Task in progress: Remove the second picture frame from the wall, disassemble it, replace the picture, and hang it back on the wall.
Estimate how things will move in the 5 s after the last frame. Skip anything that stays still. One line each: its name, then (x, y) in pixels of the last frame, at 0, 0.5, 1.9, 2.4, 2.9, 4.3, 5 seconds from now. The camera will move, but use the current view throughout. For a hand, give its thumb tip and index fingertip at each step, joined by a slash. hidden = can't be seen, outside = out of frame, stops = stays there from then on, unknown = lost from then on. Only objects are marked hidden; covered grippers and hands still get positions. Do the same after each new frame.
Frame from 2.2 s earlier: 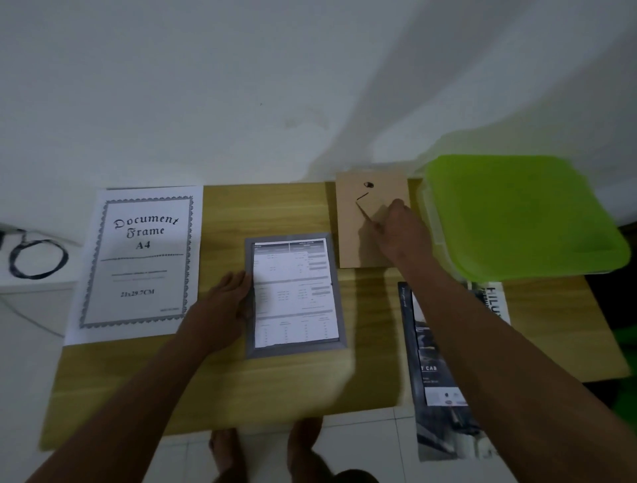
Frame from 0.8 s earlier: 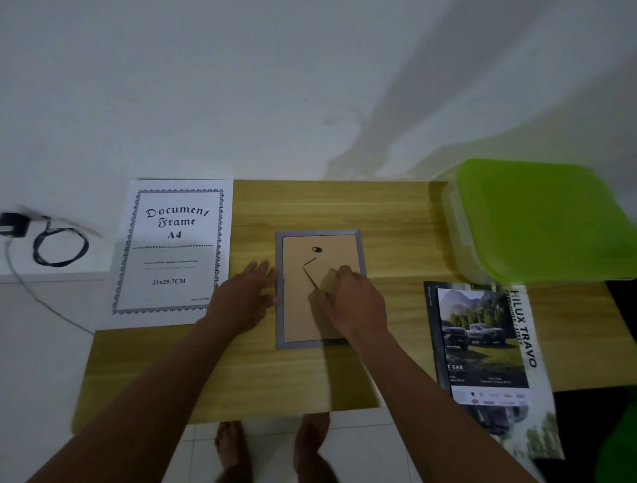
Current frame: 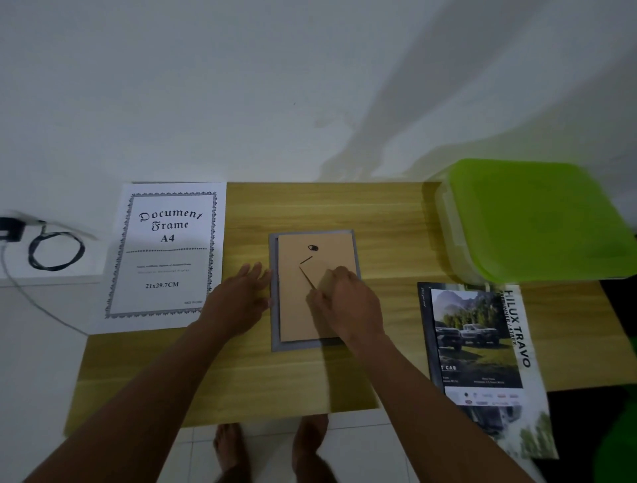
right hand: (319, 285)/(335, 275) (315, 291)/(332, 276) (273, 299)/(308, 253) (271, 300)/(286, 265) (272, 299)/(294, 265) (292, 276)/(320, 253) (307, 288)/(330, 268)

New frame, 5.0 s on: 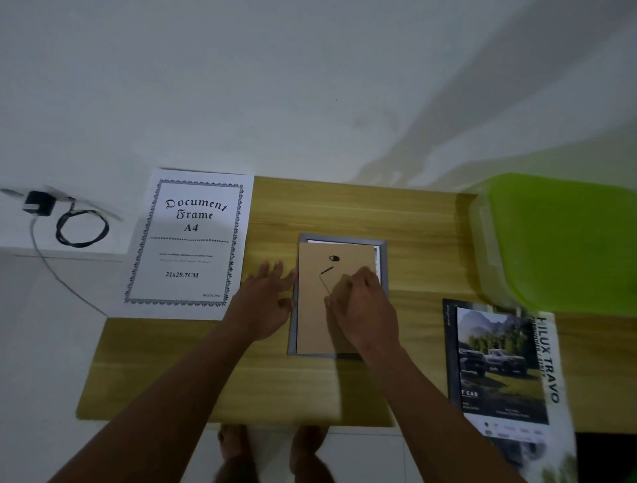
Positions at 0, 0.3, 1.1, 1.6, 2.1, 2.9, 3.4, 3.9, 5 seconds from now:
small brown backing board with stand: (336, 298) (338, 302) (346, 323) (338, 353) stops
left hand: (293, 297)/(295, 265) (293, 297)/(297, 266) (295, 299)/(299, 266) (295, 299)/(299, 266) (296, 298)/(300, 266) (294, 297)/(299, 266) (306, 307)/(298, 266) stops
right hand: (328, 294)/(353, 275) (332, 299)/(358, 282) (333, 323)/(364, 304) (324, 350)/(355, 327) (325, 341)/(355, 322) (334, 317)/(348, 303) (311, 281)/(303, 269) (305, 280)/(303, 272) (305, 279)/(306, 273)

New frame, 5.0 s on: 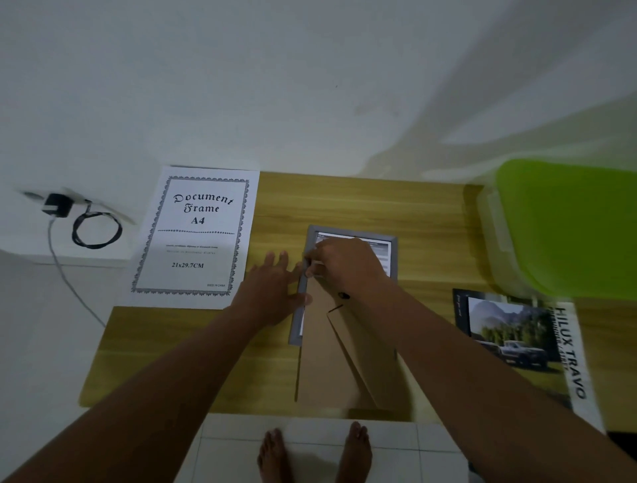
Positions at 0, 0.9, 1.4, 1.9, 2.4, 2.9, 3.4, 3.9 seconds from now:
small brown backing board with stand: (347, 342) (344, 340) (343, 337) (346, 310) (346, 286) stops
right hand: (309, 268)/(311, 263) (349, 366)/(351, 339) (342, 342)/(344, 337) (347, 317)/(347, 306) (345, 293)/(347, 281) (309, 267)/(349, 262) (309, 265)/(350, 256) (358, 268)/(358, 244)

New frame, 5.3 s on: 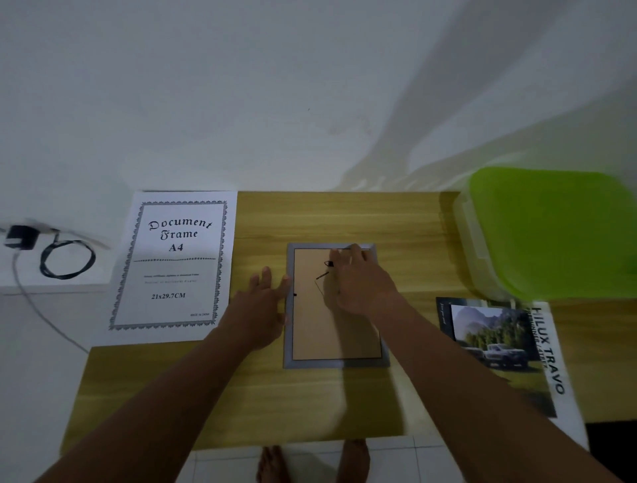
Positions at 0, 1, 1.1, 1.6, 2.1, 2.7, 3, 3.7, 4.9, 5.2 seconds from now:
small black picture frame with grey back: (334, 304) (334, 304) (334, 304) (334, 304) (346, 298) (378, 278) (428, 269) hidden hidden hidden
small brown backing board with stand: (334, 304) (334, 304) (334, 304) (334, 304) (346, 298) (383, 272) hidden hidden hidden hidden
left hand: (285, 313)/(287, 270) (292, 325)/(288, 272) (292, 325)/(288, 272) (291, 325)/(280, 279) (306, 323)/(309, 285) (342, 331)/(352, 239) (468, 400)/(468, 279) unknown
right hand: (336, 285)/(337, 249) (356, 319)/(374, 295) (354, 319)/(373, 295) (358, 324)/(379, 297) (380, 311)/(396, 287) (378, 238)/(387, 234) (482, 219)/(482, 197) unknown

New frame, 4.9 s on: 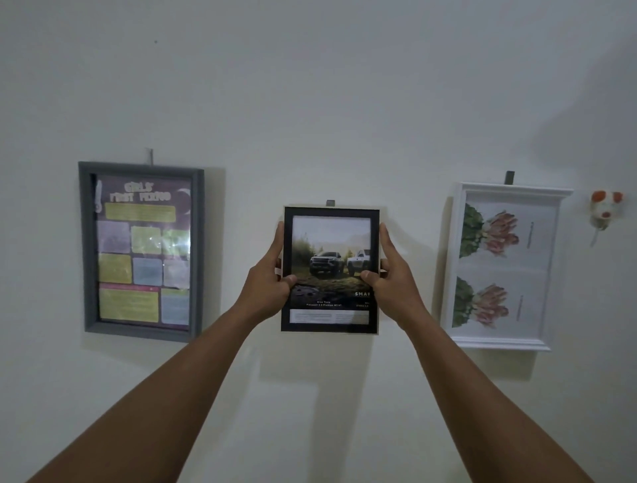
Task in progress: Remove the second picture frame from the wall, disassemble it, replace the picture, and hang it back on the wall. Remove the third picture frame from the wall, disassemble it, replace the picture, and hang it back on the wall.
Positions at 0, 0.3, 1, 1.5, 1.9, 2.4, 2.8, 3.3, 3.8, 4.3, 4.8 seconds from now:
white picture frame with cactus flower print: (504, 266) (504, 266) (504, 266) (504, 266) (504, 266) (504, 266) (504, 266) (504, 266) (504, 266) (466, 267) (456, 263)
left hand: (295, 273)/(282, 217) (295, 274)/(279, 221) (290, 271)/(276, 218) (292, 272)/(276, 220) (290, 269)/(275, 219) (287, 272)/(275, 220) (289, 273)/(275, 222) (289, 265)/(267, 220) (385, 271)/(378, 251) (478, 276)/(454, 255) (467, 271)/(463, 236)
right hand: (362, 269)/(380, 219) (363, 269)/(384, 224) (359, 266)/(380, 222) (361, 266)/(379, 232) (363, 270)/(380, 237) (363, 271)/(382, 240) (364, 268)/(384, 238) (364, 269)/(386, 239) (463, 288)/(474, 270) (570, 283)/(583, 270) (562, 282)/(576, 258)

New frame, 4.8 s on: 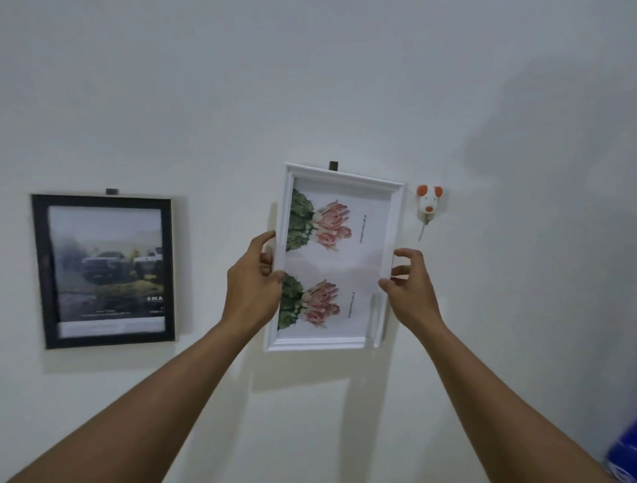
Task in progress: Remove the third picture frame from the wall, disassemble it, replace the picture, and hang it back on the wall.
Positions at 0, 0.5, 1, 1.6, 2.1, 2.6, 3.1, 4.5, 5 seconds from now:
white picture frame with cactus flower print: (333, 259) (286, 281) outside outside outside outside outside outside outside
left hand: (279, 272)/(274, 231) (208, 275)/(200, 216) outside unknown
right hand: (382, 278)/(395, 253) (374, 307)/(389, 250) outside outside outside outside outside outside outside

